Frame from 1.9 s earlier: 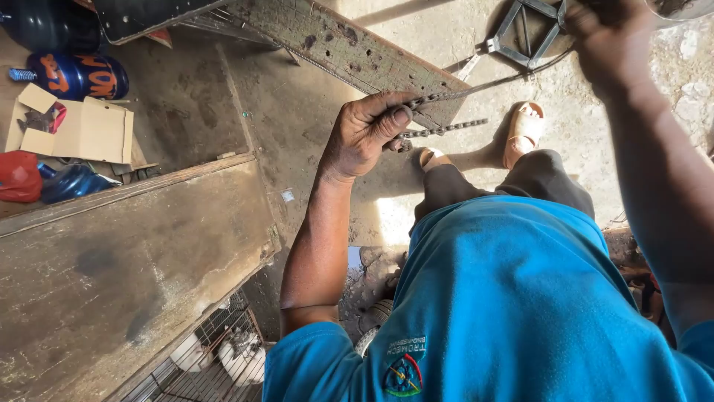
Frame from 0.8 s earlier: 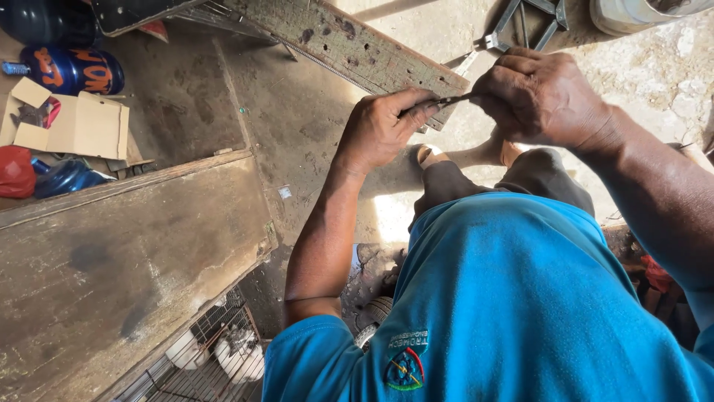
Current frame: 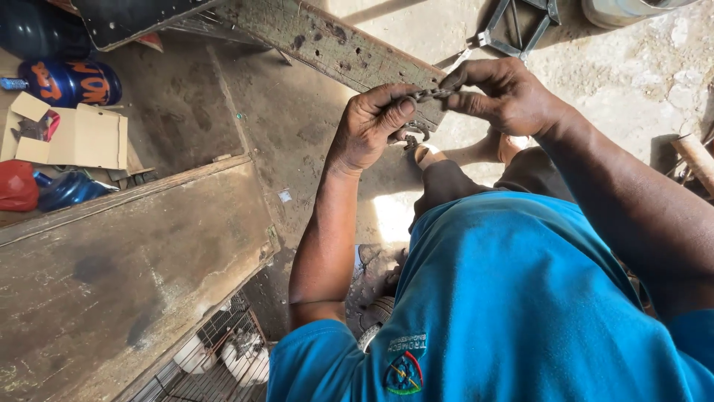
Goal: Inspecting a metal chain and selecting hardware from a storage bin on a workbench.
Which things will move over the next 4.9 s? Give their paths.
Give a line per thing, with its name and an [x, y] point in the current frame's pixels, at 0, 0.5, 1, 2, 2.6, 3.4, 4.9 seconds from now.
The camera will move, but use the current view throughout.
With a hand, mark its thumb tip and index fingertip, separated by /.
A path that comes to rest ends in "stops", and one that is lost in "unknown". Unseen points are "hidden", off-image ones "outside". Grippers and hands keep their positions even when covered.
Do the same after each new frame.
dark metal roller chain: [430, 95] [435, 90] [444, 84] [464, 75] [492, 69] [480, 112] [387, 49]
left hand: [410, 106]/[421, 93] [431, 118]/[431, 82] [455, 98]/[448, 46] [374, 63]/[388, 89] [439, 93]/[432, 58] [446, 104]/[434, 101] [330, 42]/[345, 32]
right hand: [449, 104]/[439, 98] [466, 72]/[474, 86] [468, 73]/[491, 91] [538, 47]/[546, 43] [583, 43]/[571, 54] [511, 137]/[531, 135] [435, 67]/[421, 73]

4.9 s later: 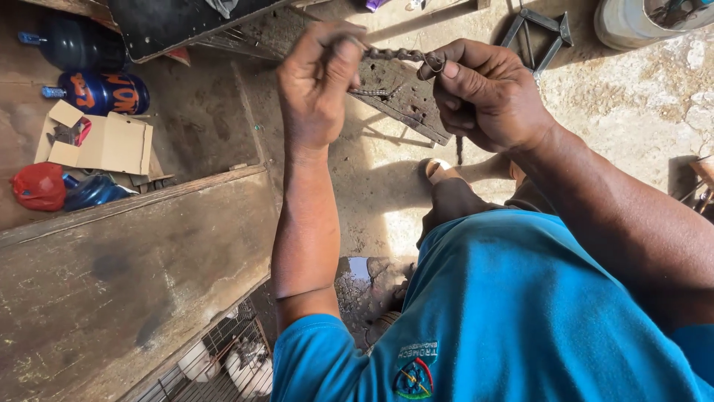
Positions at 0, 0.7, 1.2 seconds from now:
dark metal roller chain: [402, 55] [466, 63] [460, 84]
left hand: [348, 47]/[362, 39] [376, 91]/[381, 114] [428, 51]/[419, 65]
right hand: [447, 72]/[434, 78] [477, 58]/[482, 66] [468, 86]/[461, 67]

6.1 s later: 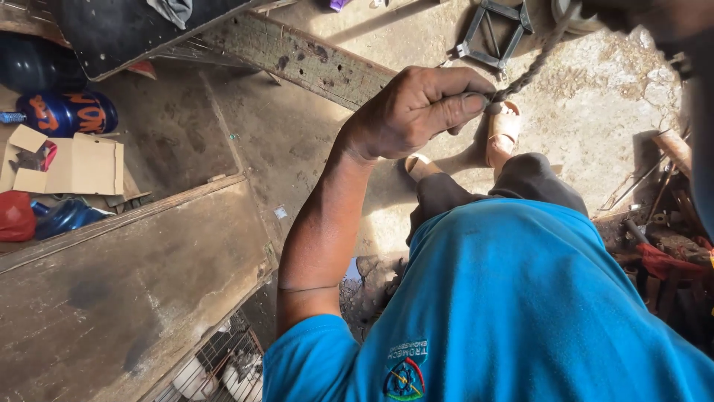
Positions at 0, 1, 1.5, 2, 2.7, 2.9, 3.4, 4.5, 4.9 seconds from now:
dark metal roller chain: [524, 78] [476, 94] [518, 75] [476, 92] [443, 89] [446, 82] [456, 84] [424, 49] [421, 63]
left hand: [479, 104]/[498, 101] [465, 101]/[442, 118] [498, 69]/[513, 61] [467, 87]/[477, 78] [434, 100]/[433, 76] [437, 91]/[438, 69] [447, 92]/[453, 86] [400, 68]/[386, 5] [391, 84]/[378, 13]

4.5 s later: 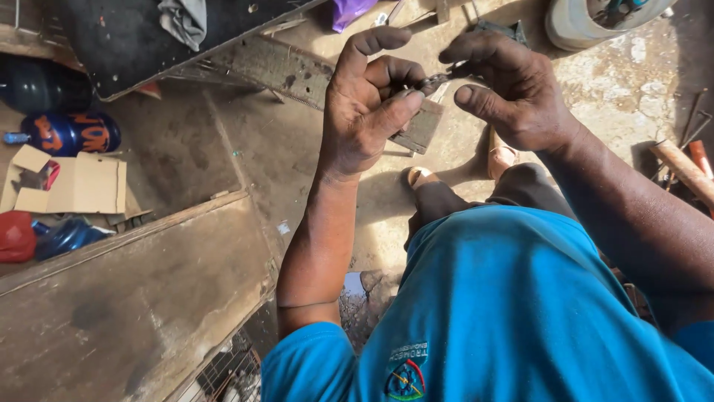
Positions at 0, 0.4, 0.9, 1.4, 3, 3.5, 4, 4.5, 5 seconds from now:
dark metal roller chain: [440, 79] [438, 92] [427, 110] [420, 111] [398, 87] [414, 79] [390, 107] [395, 95] [431, 84]
left hand: [419, 97]/[405, 42] [412, 112]/[401, 50] [416, 124]/[413, 74] [414, 118]/[414, 77] [365, 90]/[378, 89] [385, 76]/[390, 71] [382, 62]/[373, 81] [391, 41]/[378, 67] [415, 63]/[422, 42]
right hand: [458, 98]/[449, 67] [453, 104]/[447, 93] [460, 115]/[445, 103] [449, 115]/[434, 98] unknown

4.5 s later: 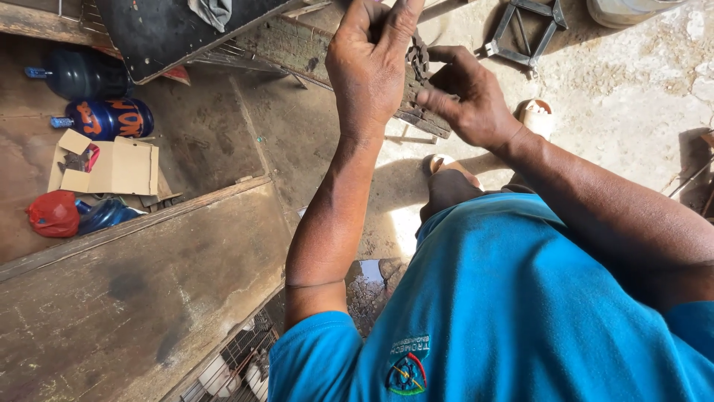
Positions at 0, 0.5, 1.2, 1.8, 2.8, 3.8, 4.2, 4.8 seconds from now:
dark metal roller chain: [417, 65] [456, 51] [467, 45] [466, 36] [430, 75] [401, 150] [406, 139] [490, 180]
left hand: [413, 2]/[400, 32] [439, 27]/[447, 4] [457, 51]/[455, 10] [444, 40]/outside [409, 59]/[402, 61] [393, 146]/[392, 143] [386, 155]/[378, 146] [488, 186]/[482, 172]
right hand: [424, 92]/[426, 54] [471, 79]/[469, 96] [489, 68]/[496, 83] [462, 64]/[484, 18] [439, 86]/[441, 62] [411, 153]/[400, 131] [442, 154]/[439, 123] [500, 179]/[493, 176]

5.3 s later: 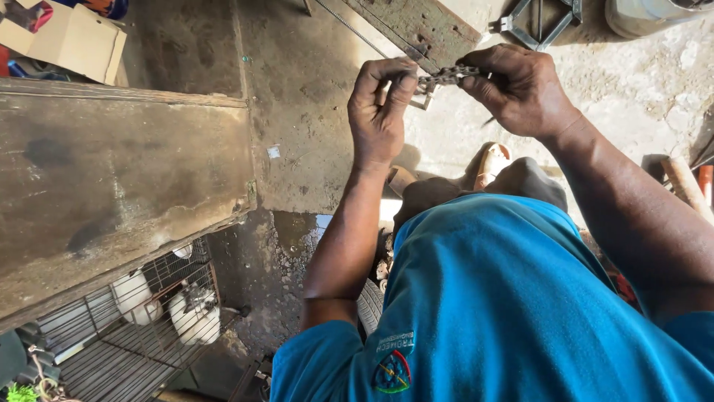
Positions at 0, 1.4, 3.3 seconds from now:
dark metal roller chain: [444, 77] [395, 107] [438, 134]
left hand: [414, 82]/[411, 73] [374, 129]/[366, 93] [419, 147]/[424, 136]
right hand: [465, 77]/[461, 60] [394, 113]/[396, 111] [415, 77]/[406, 72]

